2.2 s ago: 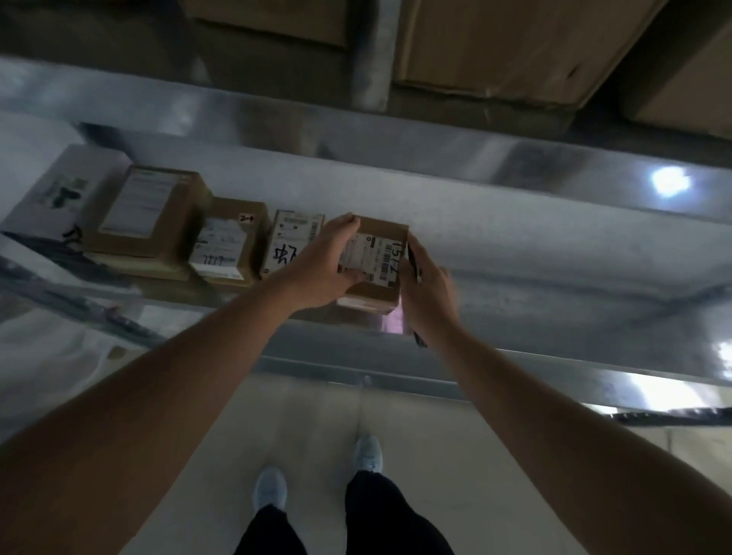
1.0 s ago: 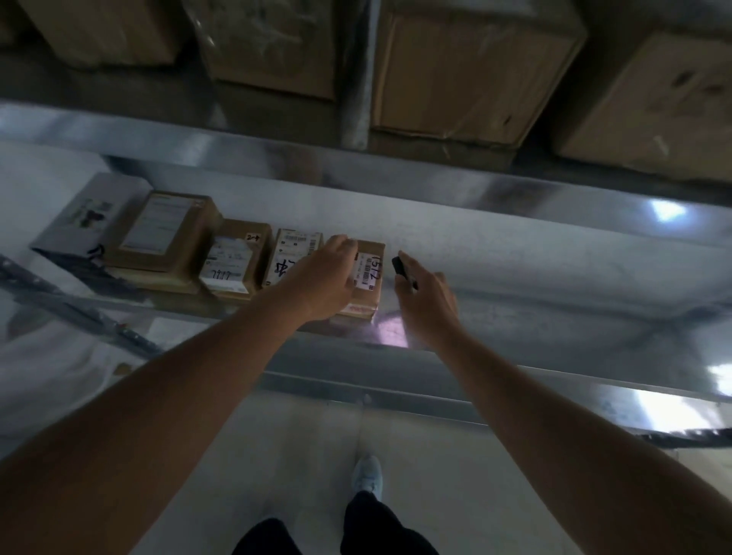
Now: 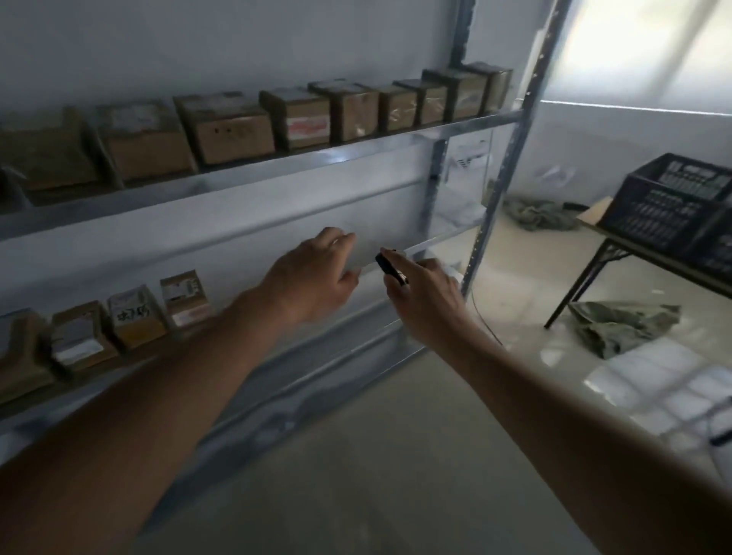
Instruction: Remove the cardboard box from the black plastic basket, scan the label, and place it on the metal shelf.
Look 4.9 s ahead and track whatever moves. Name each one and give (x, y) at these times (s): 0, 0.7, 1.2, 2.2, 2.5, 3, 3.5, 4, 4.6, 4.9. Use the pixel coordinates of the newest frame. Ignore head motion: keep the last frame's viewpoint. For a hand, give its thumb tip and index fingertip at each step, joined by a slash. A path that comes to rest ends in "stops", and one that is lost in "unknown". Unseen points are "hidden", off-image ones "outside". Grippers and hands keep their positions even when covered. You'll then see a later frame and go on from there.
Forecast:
black handheld barcode scanner: (391, 269) outside outside outside outside outside outside outside outside outside
left hand: (357, 264)/(351, 226) outside outside outside outside outside outside outside outside outside
right hand: (388, 274)/(384, 244) outside outside outside outside outside outside outside stops

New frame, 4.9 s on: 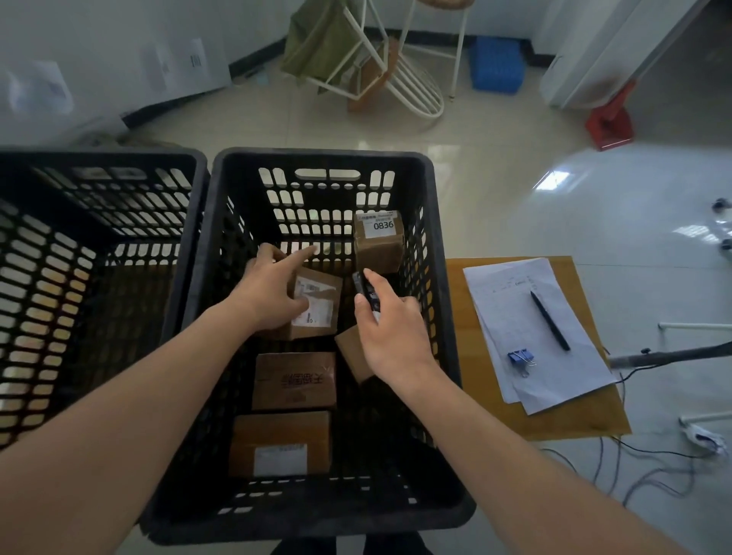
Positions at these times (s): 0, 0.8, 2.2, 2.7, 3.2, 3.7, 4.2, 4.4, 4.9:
cardboard box with torn white label: (307, 303) (303, 313) (320, 275) (298, 235) (261, 196) (170, 191) hidden hidden hidden
black handheld barcode scanner: (367, 292) (363, 304) (365, 296) (351, 293) (334, 271) (309, 145) hidden hidden hidden
left hand: (306, 301)/(312, 250) (314, 317)/(285, 269) (310, 275)/(282, 214) (283, 237)/(265, 163) (242, 195)/(201, 85) (97, 198)/outside unknown
right hand: (360, 292)/(369, 263) (358, 303)/(363, 275) (353, 294)/(351, 264) (336, 296)/(326, 258) (318, 272)/(306, 232) (299, 147)/(305, 57) unknown

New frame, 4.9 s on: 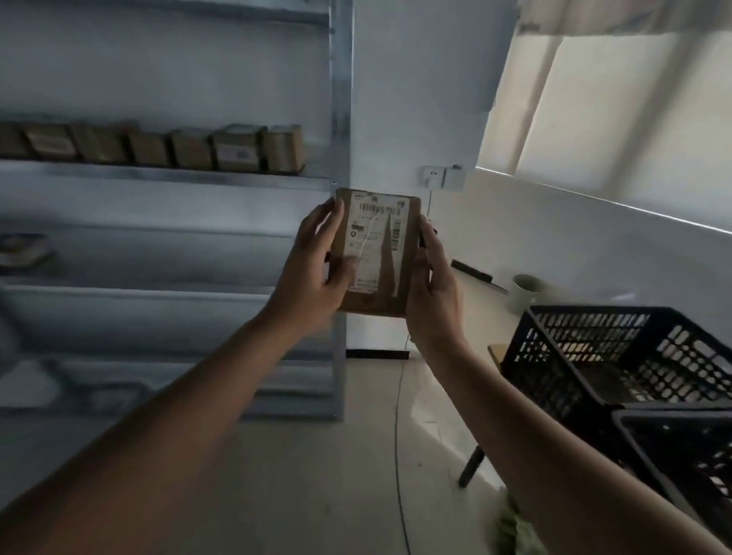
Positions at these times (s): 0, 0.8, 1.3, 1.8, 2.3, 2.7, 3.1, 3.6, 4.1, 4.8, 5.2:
cardboard box with torn white label: (375, 252) (142, 239) (67, 233) (36, 243) (59, 250) (76, 255) (84, 260) (85, 260) (82, 251) (82, 251) hidden
black handheld barcode scanner: (423, 246) (161, 214) (82, 210) (38, 223) (58, 231) (74, 239) (80, 244) (82, 238) (61, 228) (65, 259) (115, 309)
left hand: (353, 258)/(336, 196) (109, 240)/(77, 195) (36, 232)/outside outside (21, 237)/(14, 214) (37, 240)/(38, 215) (47, 244)/(55, 223) (49, 247)/(59, 229) (23, 223)/(43, 210) (22, 246)/(55, 235) (73, 288)/(116, 276)
right hand: (419, 250)/(423, 218) (157, 217)/(157, 198) (78, 210)/(75, 195) (33, 218)/(38, 207) (52, 223)/(59, 220) (68, 229)/(78, 230) (77, 234)/(85, 233) (78, 231)/(89, 228) (54, 226)/(70, 220) (55, 260)/(80, 249) (102, 307)/(136, 297)

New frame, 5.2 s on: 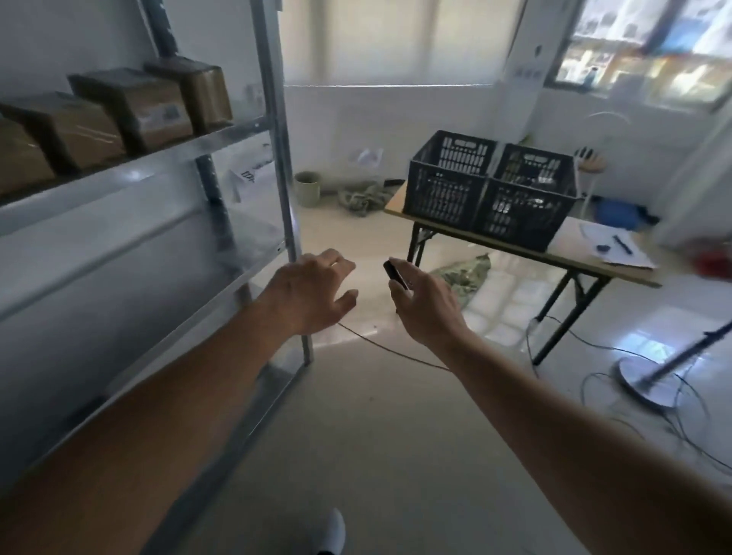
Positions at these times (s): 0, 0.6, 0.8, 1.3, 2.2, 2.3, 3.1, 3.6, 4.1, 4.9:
small taped cardboard box with barcode label: hidden hidden hidden hidden (518, 195) (518, 195) (509, 209) (512, 195) (514, 199) (507, 206)
black handheld barcode scanner: (396, 275) (503, 215) (533, 205) (564, 183) (545, 171) (542, 175) (539, 183) stops
left hand: (361, 290)/(355, 261) (472, 213)/(470, 201) (503, 201)/(502, 190) (538, 180)/(533, 175) (522, 182)/(520, 182) (518, 188)/(518, 188) (504, 210)/(513, 201) (515, 199)/(503, 191) (510, 203)/(510, 193) (504, 212)/(492, 199)
right hand: (391, 280)/(393, 255) (499, 214)/(506, 204) (528, 202)/(535, 194) (563, 182)/(566, 175) (543, 169)/(545, 166) (540, 173)/(541, 170) (538, 180)/(538, 179) stops

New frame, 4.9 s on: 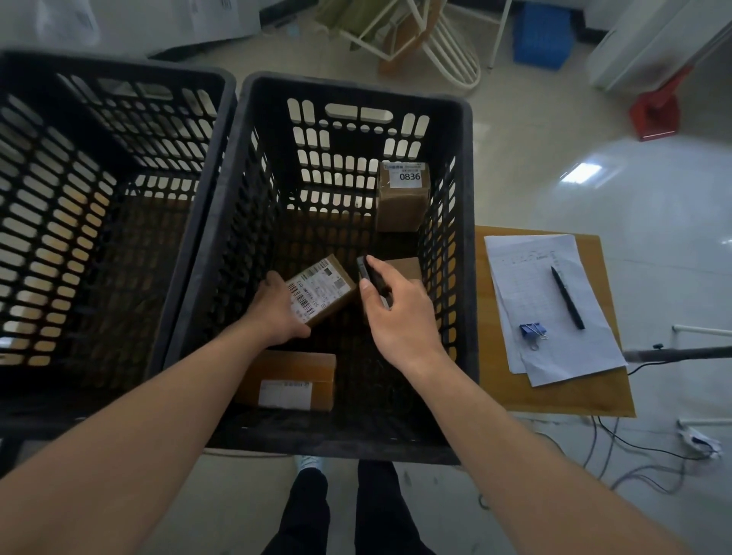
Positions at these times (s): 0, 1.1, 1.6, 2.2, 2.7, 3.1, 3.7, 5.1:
small taped cardboard box with barcode label: (317, 292) (312, 259) (256, 215) (199, 147) (143, 129) (125, 116) (116, 117) (114, 151)
black handheld barcode scanner: (373, 279) (390, 267) (339, 263) (293, 257) (212, 271) (206, 278) (206, 296) (162, 385)
left hand: (309, 333)/(278, 275) (309, 266)/(294, 193) (238, 214)/(232, 115) (169, 160)/(142, 68) (124, 149)/(72, 44) (100, 138)/(56, 32) (98, 139)/(40, 32) (93, 159)/(52, 51)
right hand: (368, 279)/(374, 251) (386, 266)/(389, 227) (335, 266)/(327, 219) (287, 261)/(266, 210) (207, 275)/(193, 225) (186, 295)/(175, 251) (188, 312)/(179, 269) (130, 415)/(133, 352)

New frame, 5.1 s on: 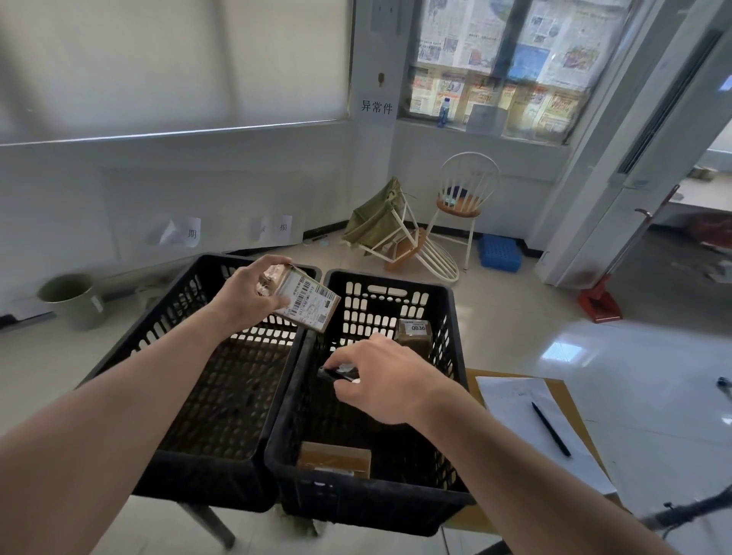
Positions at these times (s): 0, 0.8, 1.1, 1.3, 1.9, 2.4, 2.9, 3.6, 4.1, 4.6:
small taped cardboard box with barcode label: (301, 296) (318, 340) (237, 424) outside hidden hidden hidden hidden hidden hidden
black handheld barcode scanner: (339, 374) (340, 287) (265, 347) (103, 476) hidden hidden hidden hidden hidden hidden
left hand: (287, 300)/(295, 262) (292, 303)/(290, 295) (172, 383)/(147, 386) outside unknown
right hand: (333, 379)/(323, 364) (345, 292)/(337, 261) (256, 354)/(241, 312) (74, 518)/(72, 424) unknown

